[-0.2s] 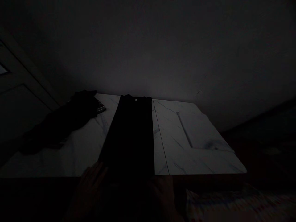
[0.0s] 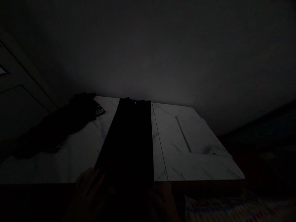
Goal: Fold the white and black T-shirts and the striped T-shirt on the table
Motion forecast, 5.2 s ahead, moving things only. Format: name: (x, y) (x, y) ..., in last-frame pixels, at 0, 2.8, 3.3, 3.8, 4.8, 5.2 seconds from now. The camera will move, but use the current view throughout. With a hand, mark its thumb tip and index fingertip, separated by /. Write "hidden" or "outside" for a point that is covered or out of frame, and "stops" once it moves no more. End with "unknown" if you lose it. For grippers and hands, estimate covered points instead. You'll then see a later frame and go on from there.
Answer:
black T-shirt with white neck label: (129, 151) (133, 145) (131, 147) (134, 146) (135, 129) (135, 130)
left hand: (101, 194)/(105, 178) (105, 160)/(103, 160) (102, 160)/(101, 163) (107, 158)/(108, 152) (142, 102)/(138, 102) (129, 106)/(132, 106)
right hand: (152, 198)/(148, 189) (152, 150)/(154, 151) (153, 161)/(154, 154) (165, 173)/(161, 159) (146, 108)/(146, 104) (139, 111)/(141, 106)

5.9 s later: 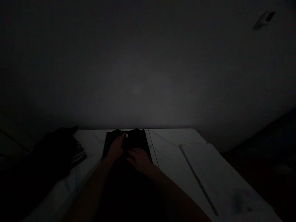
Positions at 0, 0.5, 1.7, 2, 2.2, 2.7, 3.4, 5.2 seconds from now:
black T-shirt with white neck label: (129, 188) (130, 177) (131, 180) (132, 179) (132, 178) (132, 180) (131, 182) outside
left hand: (120, 147)/(126, 134) (119, 150)/(130, 143) (130, 156)/(137, 152) (137, 154)/(139, 153) (136, 156)/(138, 156) (135, 158)/(137, 158) (146, 164)/(144, 152) unknown
right hand: (127, 158)/(127, 152) (142, 133)/(141, 129) (144, 132)/(144, 131) (144, 132)/(145, 131) (144, 132)/(144, 131) (144, 132)/(145, 131) (141, 139)/(140, 134) outside

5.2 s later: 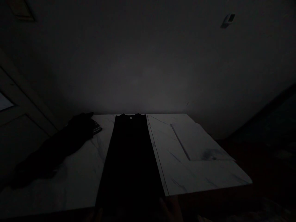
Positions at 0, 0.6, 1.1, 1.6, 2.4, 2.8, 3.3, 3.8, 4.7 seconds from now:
black T-shirt with white neck label: (131, 165) (130, 158) (129, 148) (130, 142) (129, 140) stops

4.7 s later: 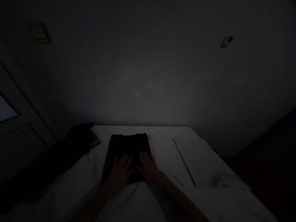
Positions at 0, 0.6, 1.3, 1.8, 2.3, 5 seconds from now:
left hand: (131, 170)/(132, 159) (131, 169)/(133, 158) (121, 175)/(122, 162) (122, 178)/(123, 164) (120, 175)/(121, 162) (121, 142)/(123, 144)
right hand: (138, 165)/(140, 154) (145, 134)/(147, 136) (133, 149)/(135, 141) (107, 150)/(108, 142) (110, 153)/(111, 144) (151, 143)/(150, 140)

